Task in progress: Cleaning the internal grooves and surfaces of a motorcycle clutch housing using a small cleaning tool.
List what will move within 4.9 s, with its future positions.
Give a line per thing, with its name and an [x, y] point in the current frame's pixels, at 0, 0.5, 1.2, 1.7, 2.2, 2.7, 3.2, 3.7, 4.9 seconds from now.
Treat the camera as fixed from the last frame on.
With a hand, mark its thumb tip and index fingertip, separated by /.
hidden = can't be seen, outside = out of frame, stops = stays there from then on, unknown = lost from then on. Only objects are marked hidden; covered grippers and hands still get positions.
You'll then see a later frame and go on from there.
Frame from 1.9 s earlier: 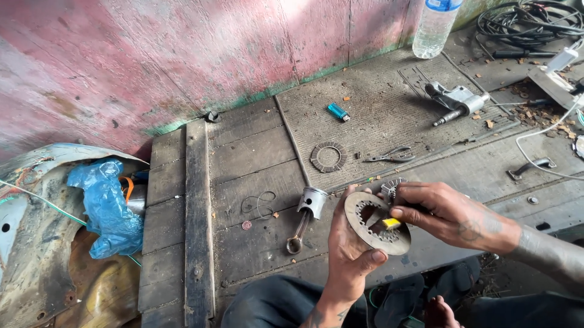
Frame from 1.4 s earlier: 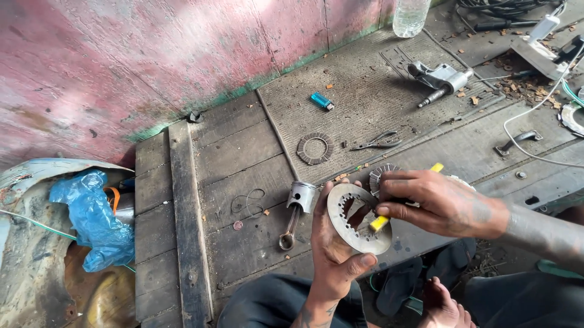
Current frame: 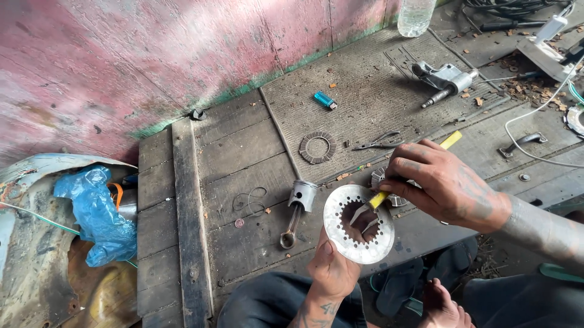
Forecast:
steel clutch plate with inner teeth: [359, 224] [377, 231] [381, 233] [376, 223] [378, 224] [377, 225] [375, 222] [374, 225] [368, 217]
small yellow-handled wire brush: [409, 176] [406, 181] [400, 185] [389, 202] [389, 201] [387, 199] [394, 195] [403, 195] [387, 192]
left hand: [332, 245]/[351, 191] [352, 245]/[369, 199] [352, 232]/[378, 201] [355, 230]/[368, 196] [362, 229]/[367, 195] [355, 226]/[365, 194] [354, 226]/[367, 194] [342, 221]/[373, 201] [347, 222]/[358, 192]
right hand: [384, 191]/[390, 182] [376, 194]/[385, 192] [372, 201]/[376, 196] [368, 203]/[375, 208] [377, 203]/[367, 201] [376, 200]/[369, 180] [371, 196]/[372, 197] [373, 195]/[381, 199] [375, 202]/[371, 197]

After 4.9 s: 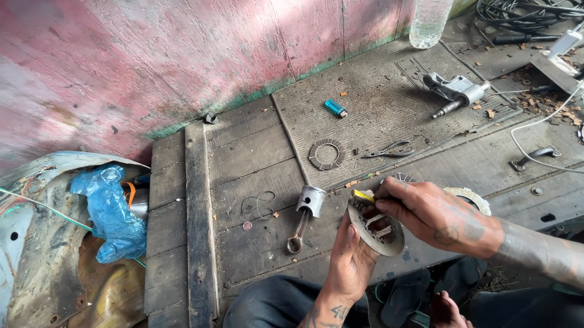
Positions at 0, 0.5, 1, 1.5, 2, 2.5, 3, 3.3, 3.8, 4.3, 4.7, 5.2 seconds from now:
steel clutch plate with inner teeth: [376, 224] [386, 232] [370, 235] [367, 241] [365, 240] [311, 218] [335, 220] [332, 222] [303, 212] [339, 222] [349, 231] [283, 201]
small yellow-handled wire brush: [396, 200] [400, 196] [398, 198] [407, 196] [407, 195] [429, 186] [429, 207] [437, 174] [413, 194] [394, 192] [394, 189] [369, 224]
left hand: [354, 228]/[366, 199] [373, 240]/[386, 204] [348, 233]/[380, 210] [350, 240]/[380, 213] [352, 234]/[380, 214] [294, 230]/[322, 182] [366, 236]/[331, 182] [363, 239]/[333, 185] [315, 233]/[304, 179] [329, 236]/[348, 187] [334, 240]/[363, 208] [252, 206]/[292, 172]
right hand: [384, 209]/[380, 204] [387, 200]/[381, 196] [387, 204]/[378, 196] [386, 215]/[383, 205] [390, 211]/[385, 205] [418, 191]/[413, 183] [410, 223]/[401, 216] [399, 182]/[401, 179] [394, 177]/[390, 186] [389, 191]/[378, 180] [384, 204]/[375, 193] [357, 248]/[340, 247]

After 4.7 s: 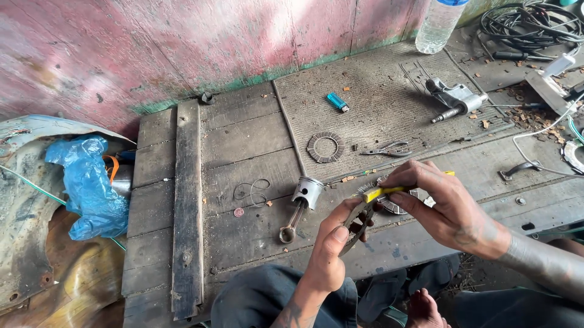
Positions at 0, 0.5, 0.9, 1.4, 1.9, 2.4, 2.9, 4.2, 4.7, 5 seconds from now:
steel clutch plate with inner teeth: [357, 225] [288, 189] [310, 200] [342, 219] [334, 222] [339, 225] [339, 222] [363, 215] [367, 221] [366, 220]
small yellow-handled wire brush: [406, 186] [374, 219] [410, 189] [431, 203] [423, 160] [406, 206] [399, 193] [390, 190] stops
left hand: [342, 233]/[371, 203] [256, 192]/[300, 161] [301, 220]/[322, 169] [374, 247]/[348, 180] [353, 252]/[344, 184] [357, 255]/[350, 188] [356, 249]/[351, 185] [352, 233]/[358, 175] [341, 219]/[373, 192] [339, 217]/[370, 187]
right hand: [394, 200]/[386, 188] [359, 243]/[341, 240] [406, 200]/[399, 186] [412, 231]/[388, 219] [413, 173]/[404, 158] [399, 219]/[385, 211] [396, 200]/[382, 193] [385, 201]/[372, 185] [389, 191]/[377, 179] [389, 193]/[375, 183]

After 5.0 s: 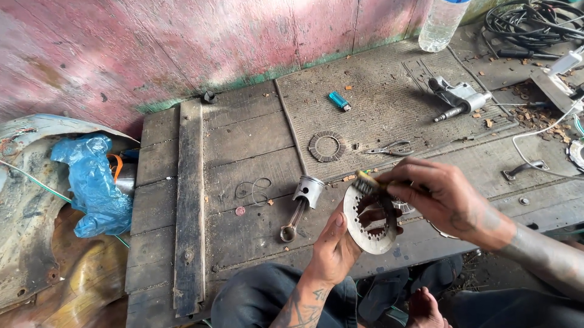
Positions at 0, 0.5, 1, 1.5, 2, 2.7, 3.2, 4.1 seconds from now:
steel clutch plate with inner teeth: [370, 218] [368, 220] [371, 231] [376, 235] [378, 234] [377, 221] [383, 221] [379, 224]
small yellow-handled wire brush: [394, 187] [404, 185] [410, 182] [397, 200] [398, 200] [403, 194] [404, 190] [401, 196]
left hand: [342, 214]/[374, 185] [329, 202]/[377, 188] [341, 200]/[393, 203] [349, 201]/[398, 206] [350, 205]/[392, 198] [358, 237]/[368, 181] [370, 242]/[381, 186] [352, 225]/[370, 182]
right hand: [393, 191]/[379, 181] [394, 199]/[377, 190] [390, 208]/[375, 197] [397, 227]/[371, 223] [394, 235]/[371, 225] [397, 208]/[380, 190] [400, 198]/[389, 184] [400, 205]/[387, 195]

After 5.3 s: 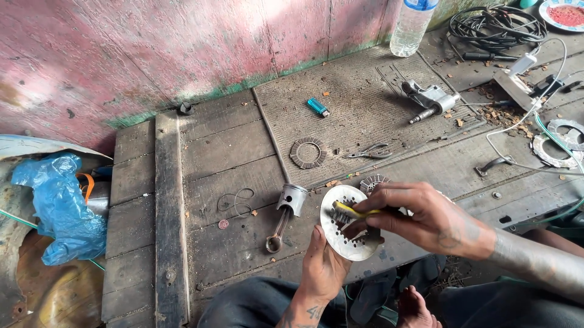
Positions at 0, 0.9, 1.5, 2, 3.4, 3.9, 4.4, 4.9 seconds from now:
steel clutch plate with inner teeth: [351, 223] [357, 229] [355, 228] [358, 230] [355, 227] [358, 229] [361, 233] [357, 229]
small yellow-handled wire brush: [372, 212] [375, 209] [377, 205] [373, 219] [372, 213] [375, 205] [378, 200] [375, 197]
left hand: [317, 228]/[342, 201] [333, 232]/[342, 187] [322, 227]/[347, 187] [339, 241]/[358, 200] [339, 245]/[347, 187] [346, 250]/[343, 187] [345, 245]/[364, 197] [351, 256]/[358, 196]
right hand: [373, 223]/[360, 214] [375, 220]/[360, 212] [377, 216]/[363, 209] [374, 230]/[357, 221] [372, 225]/[356, 215] [375, 216]/[359, 207] [378, 211]/[363, 200] [376, 207]/[362, 195]

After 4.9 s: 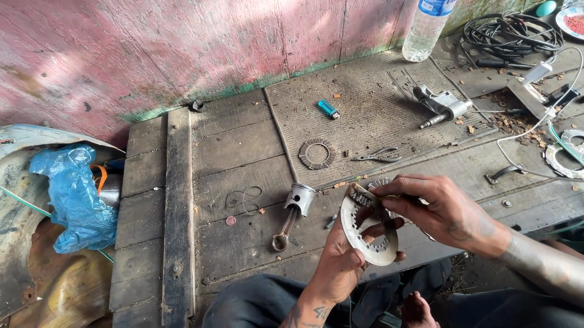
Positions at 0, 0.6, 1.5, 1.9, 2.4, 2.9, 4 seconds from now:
small yellow-handled wire brush: [389, 196] [389, 202] [387, 214] [388, 208] [384, 225] [388, 207] [386, 203]
left hand: [363, 253]/[370, 194] [328, 230]/[356, 186] [359, 253]/[352, 186] [354, 252]/[351, 185] [335, 233]/[348, 184] [359, 253]/[355, 185] [355, 245]/[360, 186]
right hand: [389, 206]/[375, 194] [390, 211]/[375, 199] [389, 225]/[372, 218] [391, 216]/[375, 205] [387, 232]/[369, 224] [388, 218]/[370, 206] [385, 213]/[368, 203]

